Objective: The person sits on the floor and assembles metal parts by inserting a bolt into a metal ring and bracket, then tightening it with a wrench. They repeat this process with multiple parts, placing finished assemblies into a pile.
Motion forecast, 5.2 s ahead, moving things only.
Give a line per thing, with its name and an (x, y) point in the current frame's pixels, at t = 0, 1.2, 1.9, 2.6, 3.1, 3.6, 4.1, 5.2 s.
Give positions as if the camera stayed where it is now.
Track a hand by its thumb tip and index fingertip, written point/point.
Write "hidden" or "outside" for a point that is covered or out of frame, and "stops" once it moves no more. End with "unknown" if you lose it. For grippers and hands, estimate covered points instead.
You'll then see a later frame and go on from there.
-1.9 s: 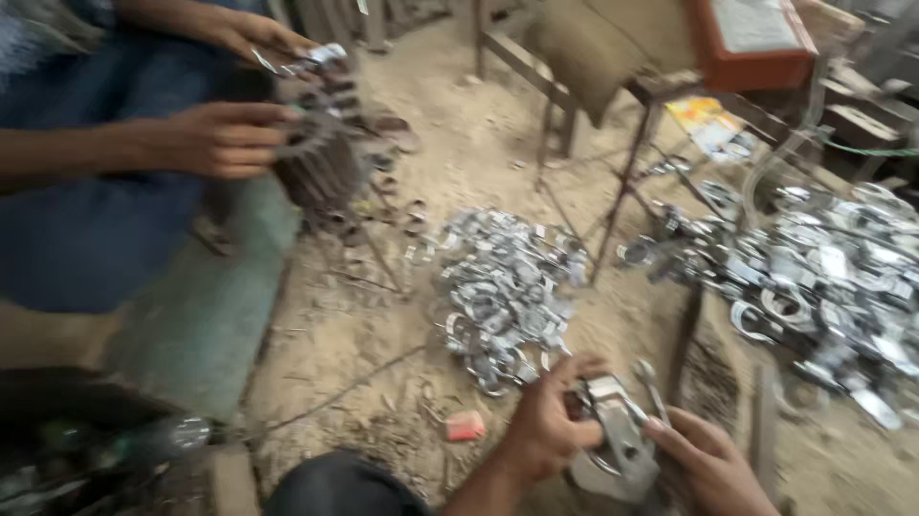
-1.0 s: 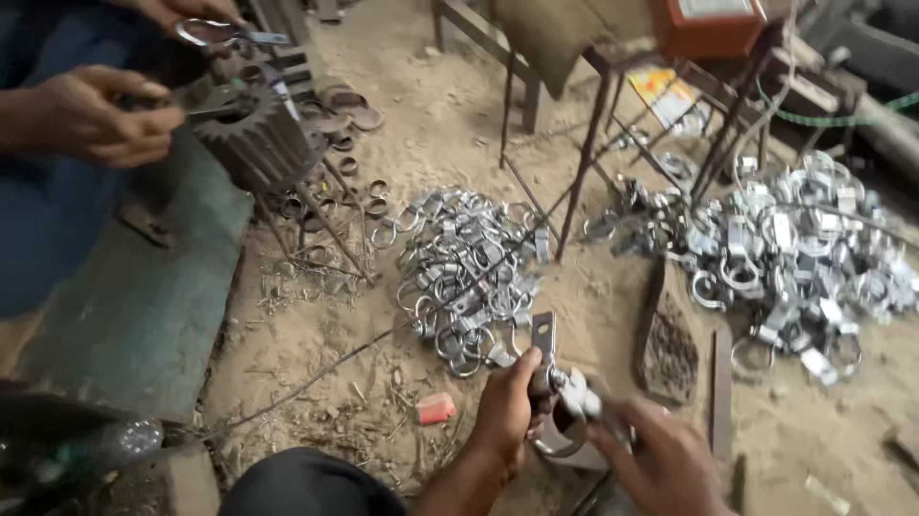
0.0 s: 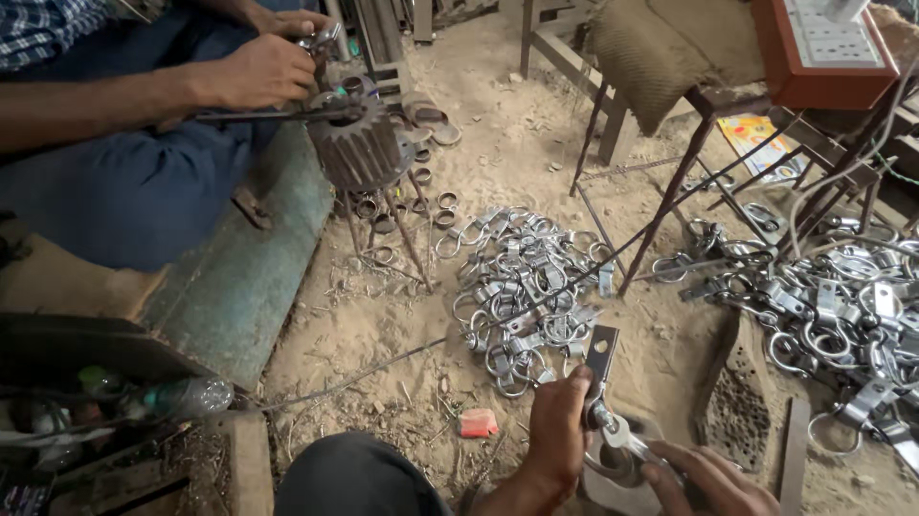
steel ring and bracket assembly: (605, 406) (612, 448) (607, 429) (599, 400) (602, 411) (604, 412) (621, 418) (595, 440)
small open-end wrench: (639, 449) (646, 466) (634, 452) (724, 466) (719, 480) (700, 481) hidden (635, 460)
left hand: (577, 369)/(592, 410) (600, 396)/(607, 436) (599, 383)/(603, 426) (592, 375)/(601, 386) (582, 368)/(598, 401) (595, 376)/(608, 397) (623, 398)/(624, 420) (581, 389)/(591, 426)
right hand: (645, 460)/(656, 441) (661, 485)/(663, 458) (636, 485)/(625, 491) (704, 460)/(715, 433) (704, 464)/(728, 420) (705, 464)/(717, 420) (724, 472)/(690, 438) (636, 470)/(649, 457)

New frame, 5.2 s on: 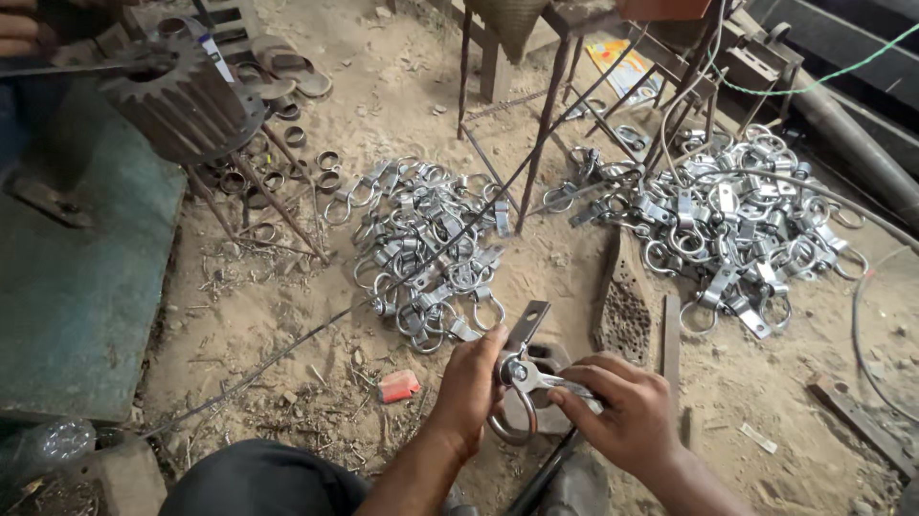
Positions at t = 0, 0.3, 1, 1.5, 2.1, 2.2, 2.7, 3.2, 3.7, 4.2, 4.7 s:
steel ring and bracket assembly: (515, 373) (512, 363) (510, 356) (514, 358) (525, 350) (527, 347) (533, 346) (544, 365) stops
small open-end wrench: (553, 383) (543, 381) (539, 384) (549, 378) (578, 356) (579, 354) (580, 349) stops
left hand: (495, 328)/(509, 361) (491, 328)/(507, 354) (495, 328)/(507, 361) (503, 331)/(517, 350) (514, 329)/(524, 340) (519, 330)/(530, 340) (535, 340)/(539, 329) (541, 348)/(543, 339) (544, 351)/(536, 326) (553, 354)/(538, 321) (550, 356)/(541, 327)
right hand: (555, 392)/(565, 377) (550, 393)/(551, 388) (528, 410)/(533, 420) (553, 382)/(531, 398) (555, 377)/(545, 380) (555, 376)/(546, 379) (552, 364)/(543, 362) stops

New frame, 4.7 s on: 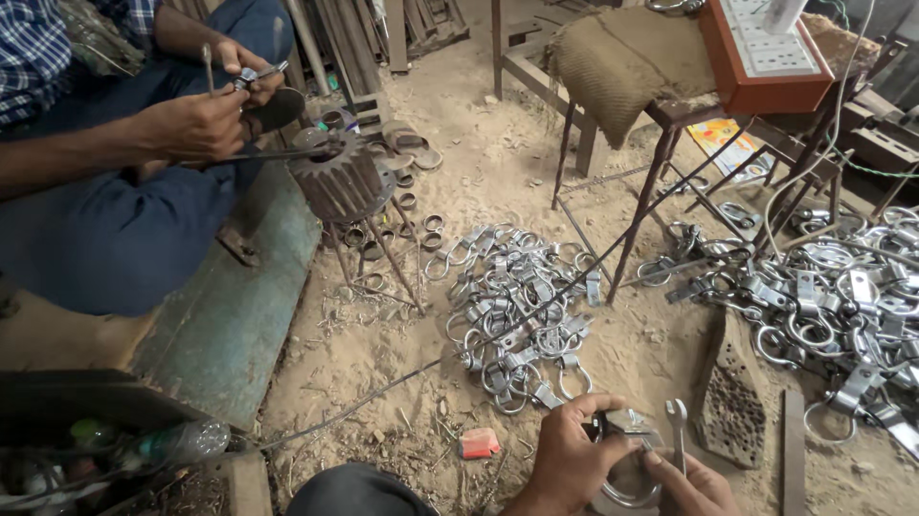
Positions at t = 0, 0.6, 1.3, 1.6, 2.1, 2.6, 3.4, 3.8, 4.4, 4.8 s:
steel ring and bracket assembly: (629, 444) (611, 420) (620, 423) (636, 438) (644, 440) (646, 443) (610, 433) (607, 421) (617, 447) (610, 432)
small open-end wrench: (678, 434) (674, 435) (681, 428) (690, 423) (704, 419) (702, 419) (658, 459) (654, 448) (653, 462) (673, 449)
left hand: (637, 440)/(628, 407) (610, 399)/(615, 414) (619, 412)/(627, 414) (625, 448)/(639, 410) (622, 444)/(642, 405) (631, 453)/(633, 397) (582, 398)/(608, 433) (584, 394)/(602, 427) (590, 397)/(594, 448) (588, 393)/(604, 436)
right hand: (647, 450)/(634, 446) (640, 449)/(630, 434) (648, 443)/(641, 442) (661, 439)/(646, 436) (675, 436)/(659, 432) (672, 439)/(658, 434) (640, 478)/(642, 465) (657, 459)/(652, 441) (657, 473)/(652, 448) (653, 465)/(647, 473)

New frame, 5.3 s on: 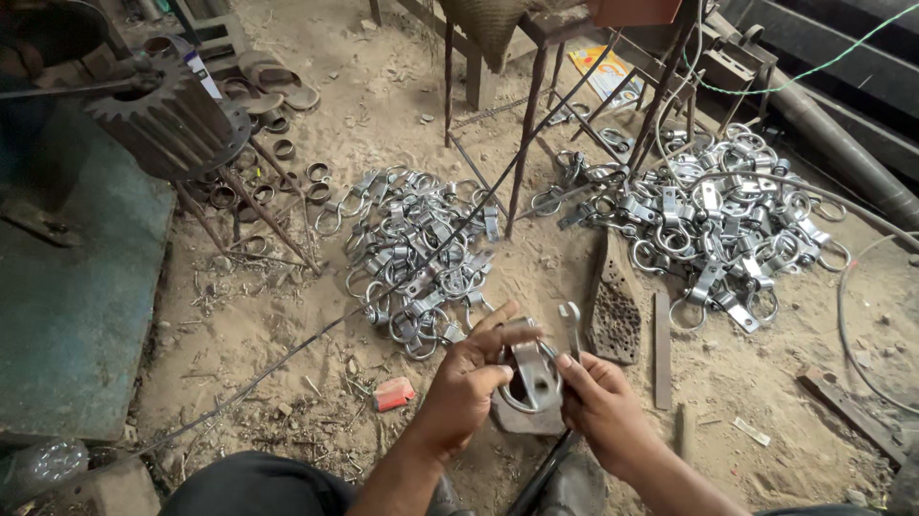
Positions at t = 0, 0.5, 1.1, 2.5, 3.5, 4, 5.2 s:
steel ring and bracket assembly: (528, 367) (530, 363) (525, 338) (523, 367) (529, 352) (531, 361) (537, 364)
small open-end wrench: (574, 335) (576, 332) (579, 333) (566, 354) (575, 348) (578, 343) (585, 338)
left hand: (506, 374)/(534, 335) (520, 371)/(520, 321) (513, 350)/(508, 317) (480, 314)/(439, 272) (531, 352)/(521, 314) (546, 366)/(519, 315) (527, 384)/(516, 300)
right hand: (563, 361)/(555, 380) (568, 358)/(554, 369) (569, 360)/(555, 369) (549, 381)/(538, 382) (555, 372)/(547, 368) (558, 371)/(551, 372) (564, 367)/(552, 359)

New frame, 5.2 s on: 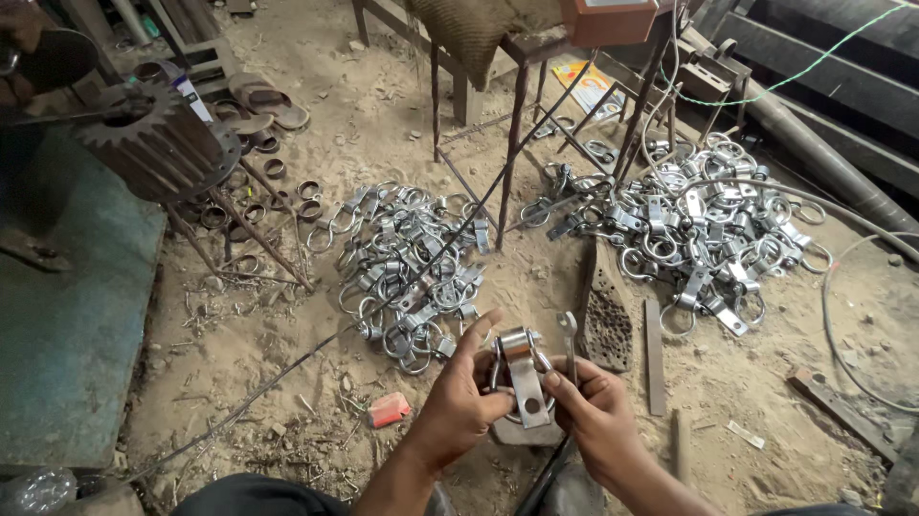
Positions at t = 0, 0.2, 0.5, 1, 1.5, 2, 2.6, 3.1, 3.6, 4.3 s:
steel ring and bracket assembly: (523, 374) (523, 374) (517, 378) (519, 369) (525, 364) (510, 360) (523, 377) (502, 375) (518, 378) (518, 381)
small open-end wrench: (570, 347) (571, 347) (565, 351) (568, 347) (578, 341) (564, 350) (574, 350) (556, 368) (568, 354) (563, 357)
left hand: (512, 395)/(500, 312) (513, 400)/(512, 320) (500, 354)/(496, 342) (513, 368)/(497, 329) (508, 358)/(488, 321) (459, 338)/(453, 299) (510, 385)/(502, 321) (485, 340)/(455, 310) (508, 355)/(505, 333) (491, 345)/(489, 342)
right hand: (550, 377)/(539, 369) (550, 377)/(539, 370) (550, 382)/(538, 374) (550, 378)/(536, 369) (556, 374)/(541, 365) (547, 381)/(534, 377) (553, 378)/(540, 373) (538, 399)/(526, 396) (547, 386)/(535, 381) (547, 386)/(533, 381)

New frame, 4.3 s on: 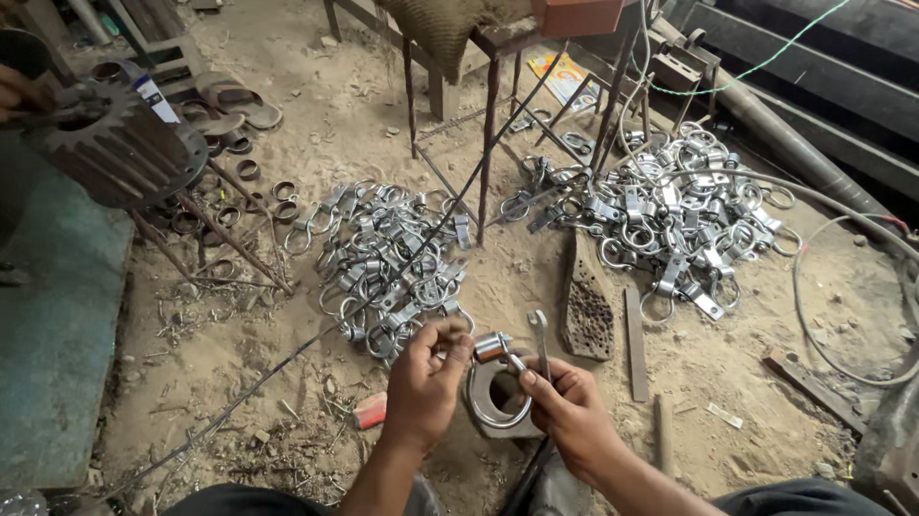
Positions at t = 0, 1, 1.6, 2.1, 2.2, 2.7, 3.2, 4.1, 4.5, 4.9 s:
steel ring and bracket assembly: (497, 371) (492, 370) (476, 360) (501, 385) (509, 388) (487, 429) (642, 301) hidden hidden hidden
small open-end wrench: (541, 345) (529, 375) (519, 378) (547, 341) (553, 334) hidden hidden (580, 380) (577, 381) (559, 368)
left hand: (467, 336)/(466, 333) (465, 338)/(482, 357) (465, 336)/(479, 360) (480, 382)/(502, 357) (470, 388)/(506, 377) (446, 357)/(458, 348) (445, 356)/(457, 345) (421, 376)/(412, 384) (414, 320)/(407, 288) (411, 311)/(392, 288)
right hand: (526, 375)/(513, 370) (530, 383)/(523, 365) (508, 392)/(522, 387) (530, 370)/(519, 383) (534, 368)/(524, 377) (508, 443)/(508, 438) (625, 299)/(619, 307) (596, 404)/(579, 365) (593, 403)/(571, 370) (573, 391)/(554, 362)

